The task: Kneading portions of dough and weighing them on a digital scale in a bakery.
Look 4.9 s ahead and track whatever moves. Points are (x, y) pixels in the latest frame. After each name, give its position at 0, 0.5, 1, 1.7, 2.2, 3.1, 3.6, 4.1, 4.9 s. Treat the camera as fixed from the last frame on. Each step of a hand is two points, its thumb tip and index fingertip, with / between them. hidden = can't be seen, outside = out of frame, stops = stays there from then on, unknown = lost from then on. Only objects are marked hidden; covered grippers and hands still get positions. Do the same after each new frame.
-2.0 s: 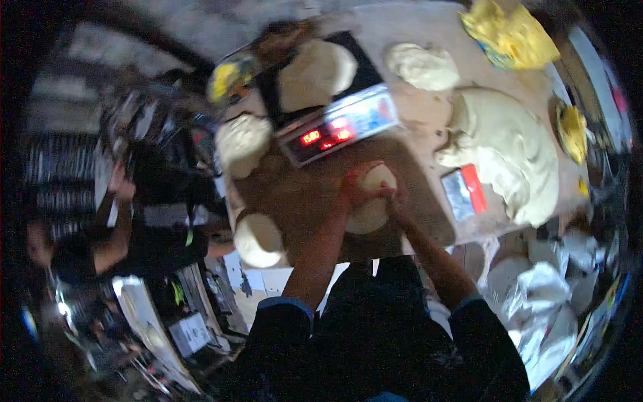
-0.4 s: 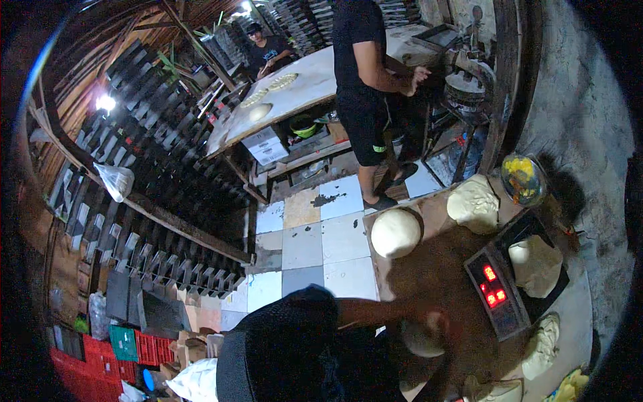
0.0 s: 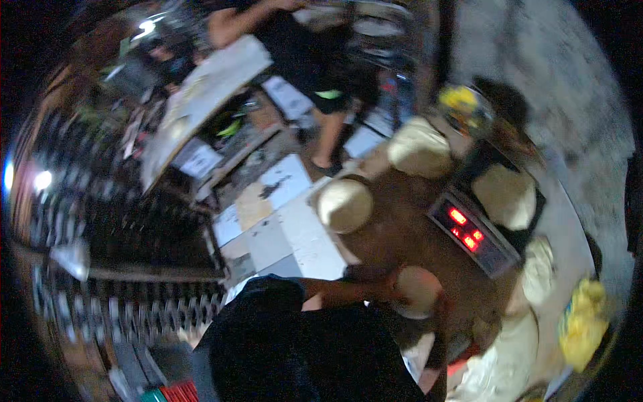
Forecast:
round dough ball: (415, 291) (368, 225) (302, 161) (407, 183) stops
smooth pale dough portion: (420, 148) (420, 148) (426, 143) (417, 281) (417, 276) (420, 300) (427, 292) (377, 289) (420, 296)
left hand: (413, 286)/(435, 265) (330, 213)/(357, 214) (273, 153)/(300, 148) (400, 176)/(394, 169) (432, 299)/(450, 269) (362, 317)/(381, 320) (423, 302)/(456, 283) (368, 303)/(381, 292) (434, 277)/(439, 263)
right hand: (451, 298)/(438, 290) (435, 225)/(429, 217) (438, 151)/(434, 143) (412, 303)/(413, 290) (412, 322)/(437, 309) (377, 326)/(384, 320) (425, 321)/(441, 324) (381, 308)/(389, 299) (447, 311)/(456, 316)

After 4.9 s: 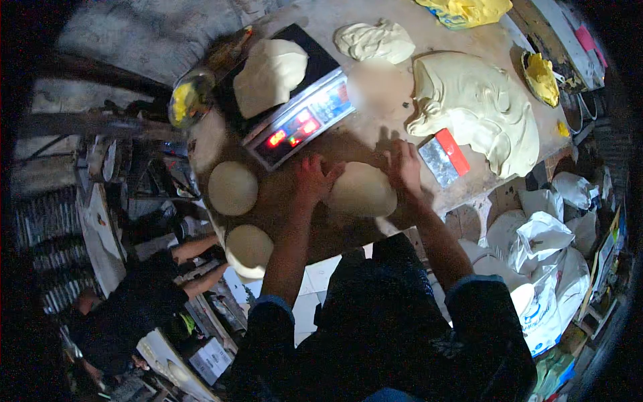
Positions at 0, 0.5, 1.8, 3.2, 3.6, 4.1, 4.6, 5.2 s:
smooth pale dough portion: (361, 189) (363, 216) (364, 172) (376, 195) (364, 180) (327, 236) (330, 242) (241, 202)
left hand: (339, 174)/(325, 164) (374, 209)/(366, 190) (371, 171)/(366, 152) (389, 205)/(375, 175) (384, 184)/(373, 149) (331, 222)/(309, 206) (335, 232)/(308, 213) (258, 205)/(237, 206)
right hand: (383, 161)/(392, 151) (367, 223)/(360, 202) (366, 176)/(372, 158) (354, 191)/(357, 191) (382, 190)/(386, 170) (318, 221)/(315, 201) (327, 211)/(330, 203) (272, 169)/(273, 173)

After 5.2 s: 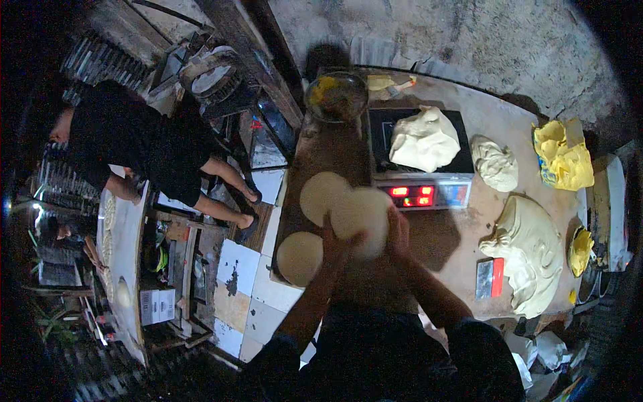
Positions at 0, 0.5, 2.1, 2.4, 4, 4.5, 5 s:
smooth pale dough portion: (362, 221) (358, 146) stops
soft pale dough portion: (424, 139) (443, 140) (416, 239) (411, 270) (396, 295) (418, 288) (428, 252)
left hand: (362, 230)/(337, 214) (320, 159)/(310, 151) (459, 251)/(456, 233) (409, 307)/(415, 283) (390, 316)/(397, 293) (402, 324)/(409, 310) (445, 242)/(443, 215)
right hand: (390, 211)/(381, 211) (423, 170)/(432, 147) (444, 276)/(453, 268) (408, 303)/(417, 285) (399, 321)/(408, 296) (409, 320)/(413, 305) (454, 276)/(462, 269)

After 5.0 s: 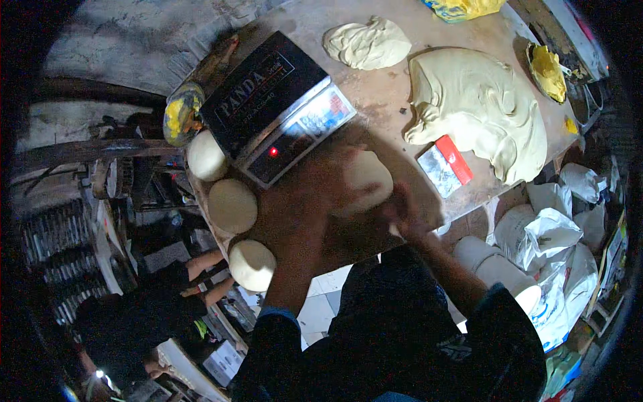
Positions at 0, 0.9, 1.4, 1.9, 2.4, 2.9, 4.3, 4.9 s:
soft pale dough portion: (360, 183) (371, 224) (367, 184) (367, 236) (379, 228) (371, 178) (342, 221) (345, 232)
left hand: (358, 168)/(341, 140) (381, 271)/(377, 251) (369, 169)/(348, 141) (373, 229)/(363, 219) (392, 269)/(386, 245) (371, 172)/(356, 149) (343, 217)/(323, 193) (338, 236)/(306, 223)
right hand: (396, 194)/(402, 179) (385, 259)/(379, 239) (399, 174)/(407, 163) (377, 245)/(376, 225) (391, 253)/(386, 235) (356, 146)/(353, 139) (326, 209)/(325, 196) (373, 216)/(369, 215)

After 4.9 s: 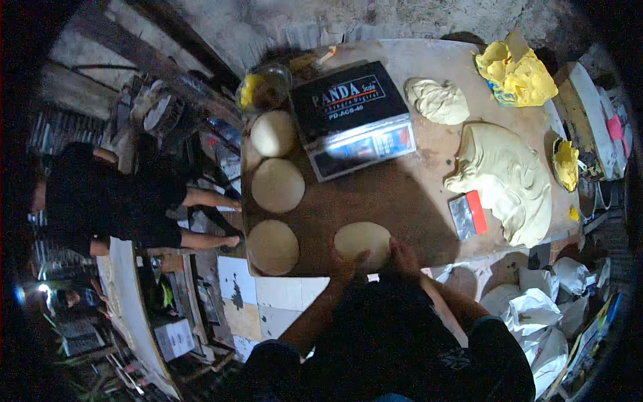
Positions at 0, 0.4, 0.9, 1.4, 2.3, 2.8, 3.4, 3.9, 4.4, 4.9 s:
soft pale dough portion: (363, 246) (349, 194) stops
red-handled dough scraper: (467, 215) (467, 215) (467, 215) (461, 212) (488, 176) (477, 202) (448, 166) (492, 190) (506, 253) (468, 178)
irregular dough slab: hidden hidden hidden hidden (450, 200) (430, 195) (428, 194) (356, 90) (350, 89) (350, 89)
left hand: (354, 249)/(328, 230) (348, 200)/(327, 186) (340, 207)/(317, 194) (417, 210)/(405, 199) (432, 240)/(433, 222) (450, 198)/(446, 162) (427, 196)/(418, 175) (361, 94)/(360, 68) (464, 153)/(453, 145) (438, 199)/(426, 200)
right hand: (392, 239)/(386, 239) (365, 182)/(360, 184) (438, 233)/(438, 229) (459, 221)/(470, 211) (492, 192)/(499, 175) (482, 226)/(490, 204) (451, 174)/(449, 156) (498, 197)/(509, 169) (504, 257)/(508, 238) (471, 190)/(477, 176)

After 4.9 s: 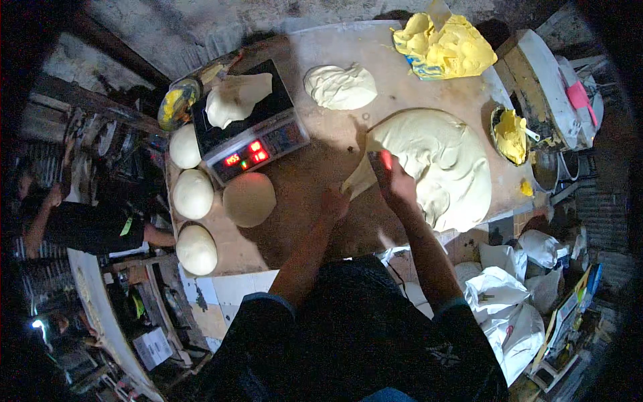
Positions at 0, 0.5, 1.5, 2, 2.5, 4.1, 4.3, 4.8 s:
red-handled dough scraper: (380, 166) (370, 156) (413, 191) (371, 168) (222, 111) (231, 95) (221, 129) (452, 209)
small dough scrap: (358, 180) (292, 109) hidden hidden hidden hidden hidden hidden
left hand: (352, 190)/(343, 191) (286, 109)/(284, 105) (368, 173)/(366, 175) (243, 139)/(241, 138) (203, 131)/(203, 133) (206, 116)/(206, 119) (196, 124)/(198, 127) (412, 157)/(395, 125)
right hand: (387, 177)/(394, 162) (374, 165)/(380, 153) (415, 196)/(423, 187) (374, 170)/(381, 158) (223, 114)/(229, 101) (237, 100)/(245, 89) (226, 125)/(234, 116) (452, 212)/(471, 209)

